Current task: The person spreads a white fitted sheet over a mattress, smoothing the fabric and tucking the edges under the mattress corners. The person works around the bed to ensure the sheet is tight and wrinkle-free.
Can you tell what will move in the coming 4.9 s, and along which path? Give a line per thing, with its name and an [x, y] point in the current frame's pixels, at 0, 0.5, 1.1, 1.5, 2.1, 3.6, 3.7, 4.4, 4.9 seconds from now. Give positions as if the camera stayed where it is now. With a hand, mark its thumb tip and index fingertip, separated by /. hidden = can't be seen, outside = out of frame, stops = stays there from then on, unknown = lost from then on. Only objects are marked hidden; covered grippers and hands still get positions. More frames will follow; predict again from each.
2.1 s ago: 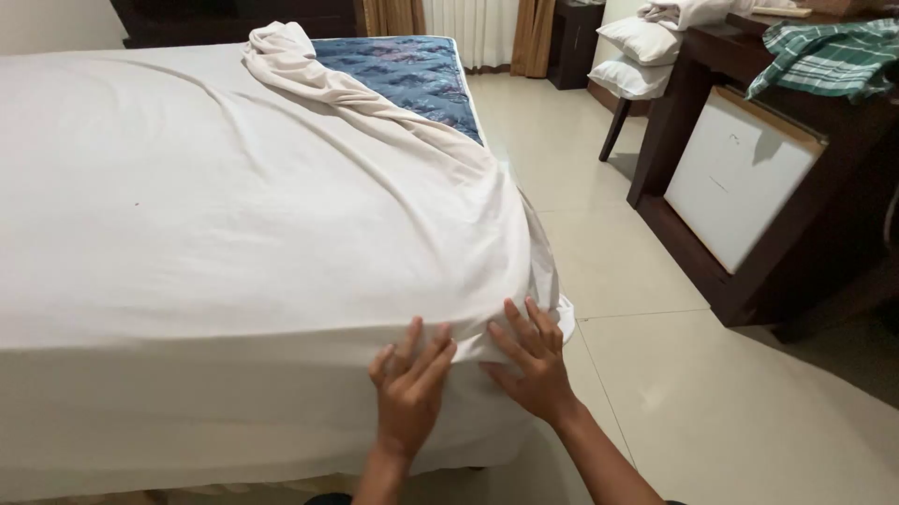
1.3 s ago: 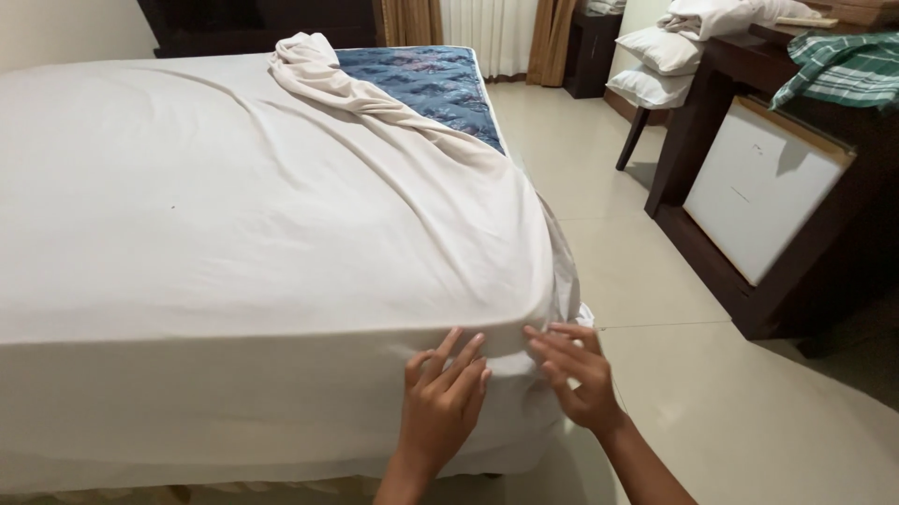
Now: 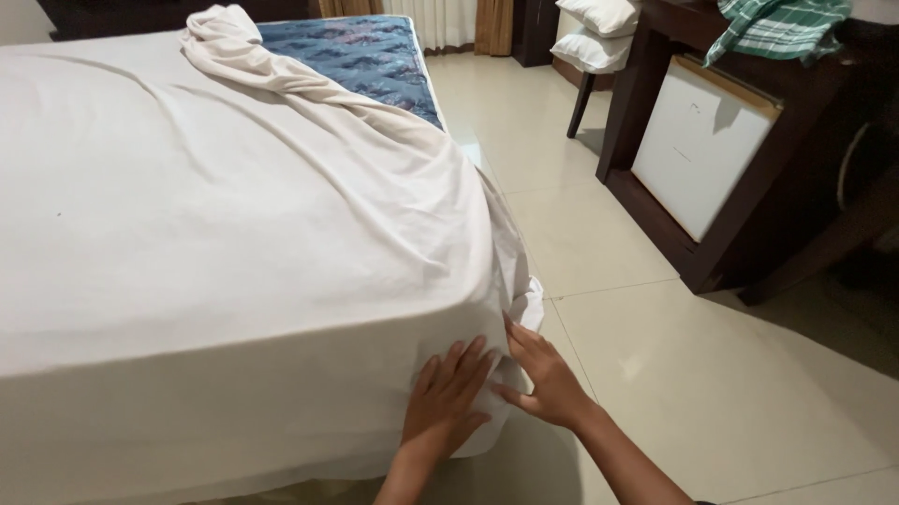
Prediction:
white fitted sheet: [232, 227] [242, 231] [242, 230] [254, 238] [247, 242] [223, 229] [223, 227] [212, 235] [206, 231]
left hand: [486, 421]/[489, 357] [482, 395]/[499, 377] [512, 398]/[516, 374] [485, 324]/[496, 305] [490, 322]/[498, 323] [454, 353]/[460, 337] [418, 348]/[428, 328] [399, 365]/[404, 359] [322, 344]/[328, 337]
right hand: [495, 389]/[501, 327] [500, 404]/[509, 329] [535, 365]/[503, 351] [533, 372]/[515, 338] [503, 316]/[493, 290] [490, 327]/[470, 309] [491, 328]/[470, 309] [440, 342]/[427, 333] [447, 342]/[433, 337]

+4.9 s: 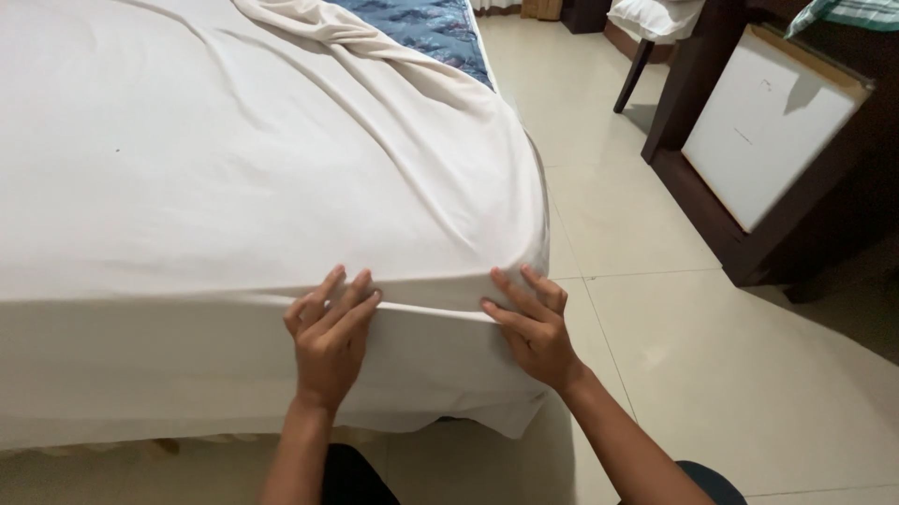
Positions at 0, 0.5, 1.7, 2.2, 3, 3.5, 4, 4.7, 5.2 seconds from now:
white fitted sheet: [263, 180] [255, 186] [215, 181] [204, 181] [235, 177] [262, 174] [282, 172] [281, 122] [293, 80]
left hand: [370, 306]/[376, 300] [415, 321]/[405, 291] [388, 295]/[391, 274] [380, 286]/[383, 277] [391, 283]/[389, 235] [425, 215]/[418, 182] [428, 184]/[411, 151] [432, 133]/[414, 113] [444, 113]/[425, 86]
right hand: [496, 317]/[483, 310] [507, 309]/[501, 287] [492, 280]/[484, 277] [398, 305]/[387, 259] [469, 240]/[466, 205] [453, 209]/[462, 174] [448, 189]/[460, 150] [450, 131]/[454, 101] [465, 101]/[463, 70]

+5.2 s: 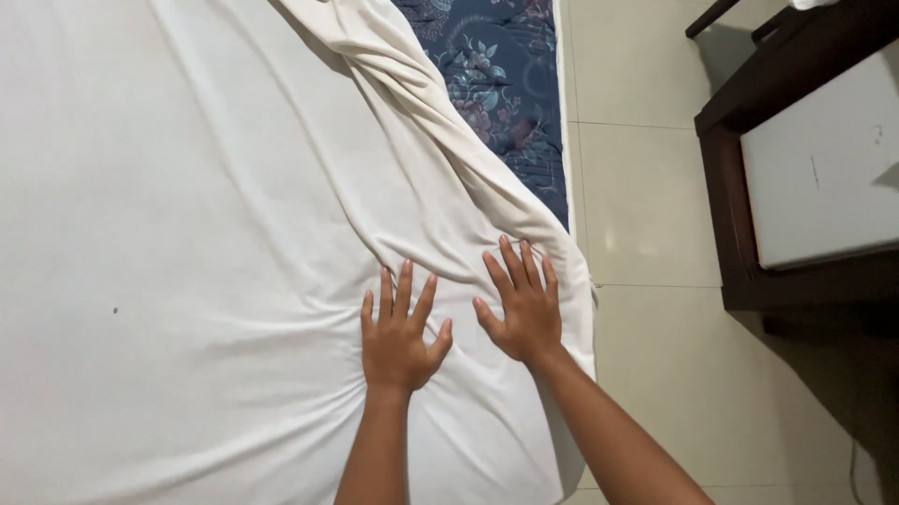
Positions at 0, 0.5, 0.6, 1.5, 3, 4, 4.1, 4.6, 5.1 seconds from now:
white fitted sheet: [260, 252] [261, 213] [260, 215] [259, 225] [395, 114] [358, 104] [356, 99] [368, 112] [372, 93]
left hand: [447, 321]/[433, 275] [462, 306]/[445, 259] [462, 305]/[445, 257] [475, 301]/[456, 251] [597, 96]/[525, 90] [567, 121]/[520, 107] [568, 123]/[522, 107] [564, 121]/[508, 112] [530, 109]/[494, 103]
right hand: [477, 301]/[486, 253] [491, 285]/[497, 237] [491, 284]/[497, 236] [504, 278]/[510, 228] [588, 91]/[541, 49] [539, 97]/[500, 66] [538, 95]/[498, 63] [531, 97]/[498, 68] [522, 88]/[491, 55]

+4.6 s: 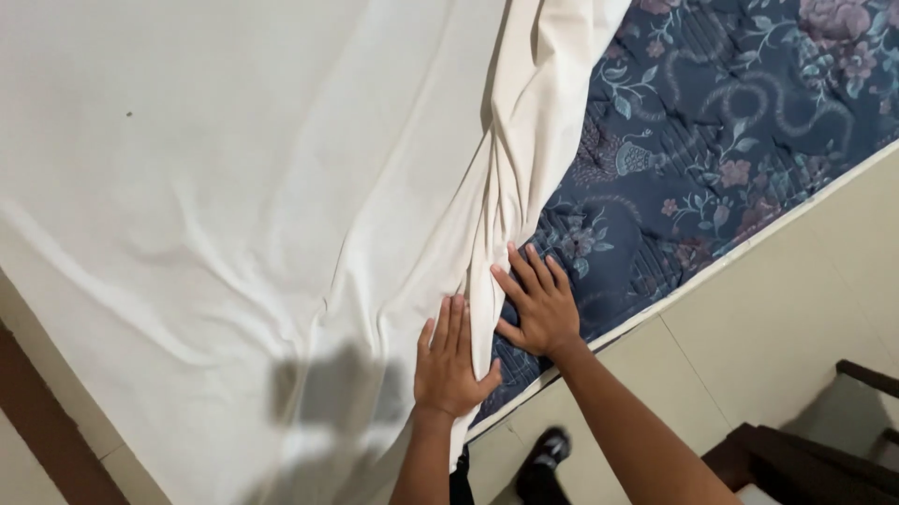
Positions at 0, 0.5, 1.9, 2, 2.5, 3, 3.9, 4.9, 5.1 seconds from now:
white fitted sheet: [288, 210] [325, 193] [301, 246] [302, 240] [291, 223] [201, 115] outside stops
left hand: [495, 362]/[463, 304] [489, 320]/[459, 286] [520, 357]/[519, 330] [520, 358]/[521, 329] [539, 359]/[532, 320] [544, 427]/[509, 372] outside unknown
right hand: [493, 317]/[495, 267] [499, 301]/[504, 251] [588, 283]/[551, 255] [590, 283]/[553, 252] [603, 285]/[566, 244] [622, 329]/[600, 274] unknown

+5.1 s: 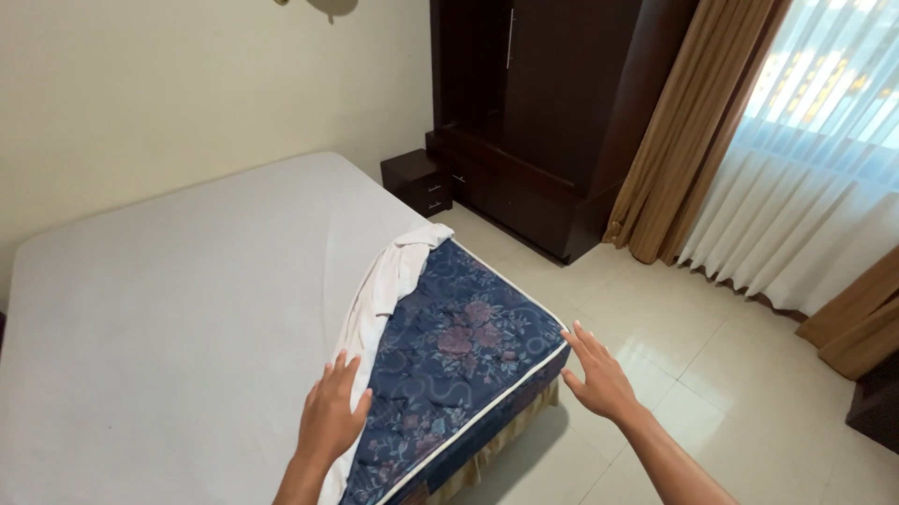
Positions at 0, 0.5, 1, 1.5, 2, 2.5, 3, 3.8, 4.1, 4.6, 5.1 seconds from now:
white fitted sheet: [197, 331] [197, 331] [197, 331] [197, 331] [197, 331] [197, 331] [197, 331] [197, 331] [197, 331] [430, 242] [446, 245]
left hand: [367, 393]/[355, 357] [410, 339]/[395, 309] [456, 284]/[443, 260] [494, 251]/[478, 232] [504, 246]/[485, 228] [493, 247]/[474, 232] [489, 245]/[471, 231] [503, 257]/[484, 250] [504, 261]/[487, 255] [508, 255]/[488, 235] [505, 258]/[485, 237]
right hand: [564, 371]/[563, 330] [587, 321]/[585, 287] [609, 275]/[605, 246] [619, 234]/[613, 210] [606, 211]/[598, 189] [584, 209]/[573, 190] [563, 205]/[551, 190] [524, 230]/[508, 218] [513, 246]/[493, 230] [505, 253]/[488, 234] [505, 247]/[492, 236]

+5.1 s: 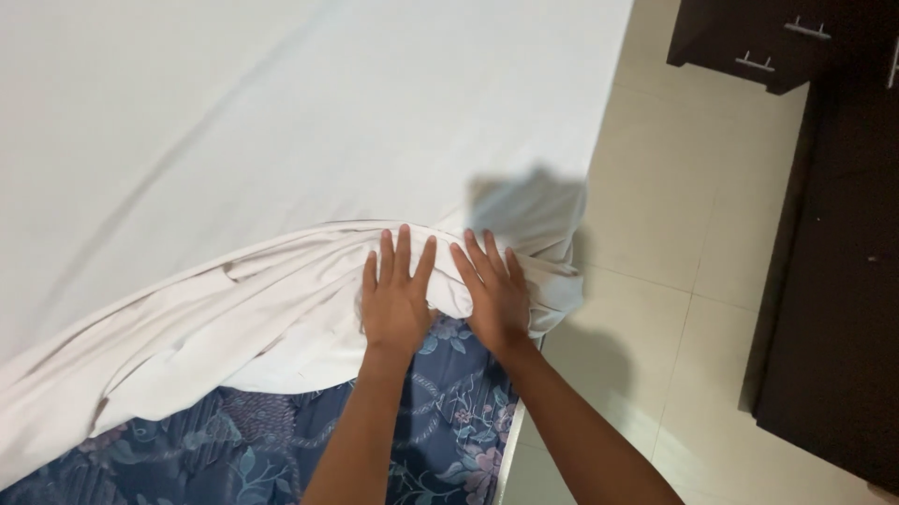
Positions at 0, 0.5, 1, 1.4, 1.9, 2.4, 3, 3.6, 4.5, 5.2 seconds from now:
white fitted sheet: [288, 182] [297, 201] [297, 208] [294, 200] [256, 201] [252, 226] [284, 234] [272, 219] [265, 224] [239, 232]
left hand: [433, 309]/[432, 238] [449, 321]/[458, 278] [476, 345]/[484, 308] [486, 387]/[484, 337] [443, 412]/[443, 369] [413, 351]/[396, 289] [417, 321]/[420, 286] [427, 337]/[426, 311] [452, 410]/[454, 380] [430, 460]/[435, 427]
right hand: [466, 289]/[456, 246] [496, 307]/[484, 278] [526, 356]/[512, 310] [508, 361]/[507, 309] [430, 316]/[429, 264] [409, 325]/[405, 279] [445, 342]/[434, 294] [461, 351]/[440, 317] [490, 433]/[467, 388] [455, 495]/[444, 447]

